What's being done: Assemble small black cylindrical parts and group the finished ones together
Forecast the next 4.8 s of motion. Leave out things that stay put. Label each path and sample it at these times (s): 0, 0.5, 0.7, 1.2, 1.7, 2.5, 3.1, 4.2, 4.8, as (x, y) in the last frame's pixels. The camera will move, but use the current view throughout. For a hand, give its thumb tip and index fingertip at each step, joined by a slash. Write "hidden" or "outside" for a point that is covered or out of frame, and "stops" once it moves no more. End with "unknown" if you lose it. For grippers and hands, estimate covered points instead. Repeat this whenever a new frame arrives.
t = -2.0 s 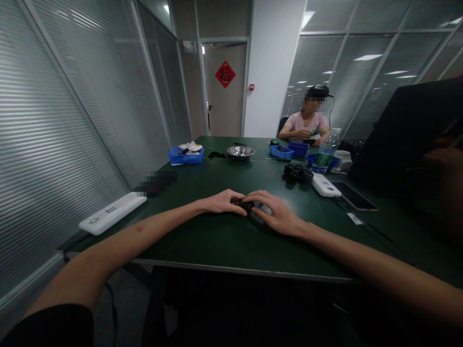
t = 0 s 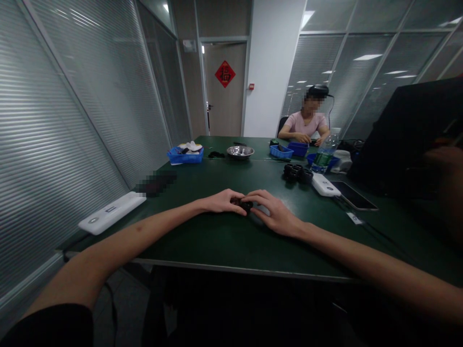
left hand: (246, 215)/(248, 209) (247, 215)/(249, 209) (246, 215)/(250, 208) (245, 216)/(250, 208) (247, 215)/(249, 209) (246, 215)/(249, 209) (246, 215)/(251, 208) (246, 217)/(249, 210) (228, 175)/(237, 186)
right hand: (254, 211)/(242, 203) (254, 209)/(241, 203) (251, 211)/(242, 200) (252, 211)/(242, 201) (254, 209)/(241, 203) (252, 210)/(242, 200) (253, 209)/(241, 200) (252, 207)/(245, 198) (258, 206)/(256, 199)

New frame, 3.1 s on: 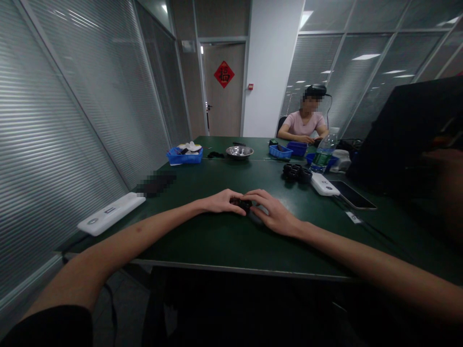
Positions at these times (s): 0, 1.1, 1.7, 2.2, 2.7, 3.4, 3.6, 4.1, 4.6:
left hand: (245, 215)/(250, 208) (246, 217)/(249, 210) (227, 176)/(236, 186) (225, 177)/(236, 190) unknown
right hand: (253, 209)/(241, 200) (252, 207)/(244, 198) (257, 206)/(256, 199) (252, 209)/(255, 193) stops

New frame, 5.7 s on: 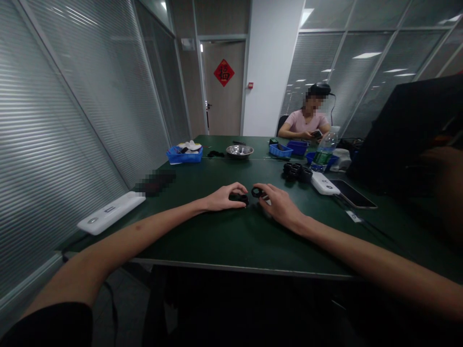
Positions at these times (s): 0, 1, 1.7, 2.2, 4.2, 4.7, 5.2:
black cylindrical housing: (243, 200) (240, 202) (191, 170) (187, 169) stops
black ring cap: (256, 192) (241, 197) (191, 166) hidden (187, 167) stops
black cylindrical housing: hidden hidden hidden hidden (294, 176) (285, 183) (246, 199)
left hand: (245, 207)/(249, 194) (247, 215)/(255, 199) (197, 174)/(191, 165) (193, 170)/(185, 157) unknown
right hand: (261, 199)/(253, 187) (256, 217)/(239, 206) (255, 216)/(240, 200) (254, 216)/(241, 200) (290, 180)/(292, 175) (286, 179)/(286, 177) (254, 203)/(249, 201)

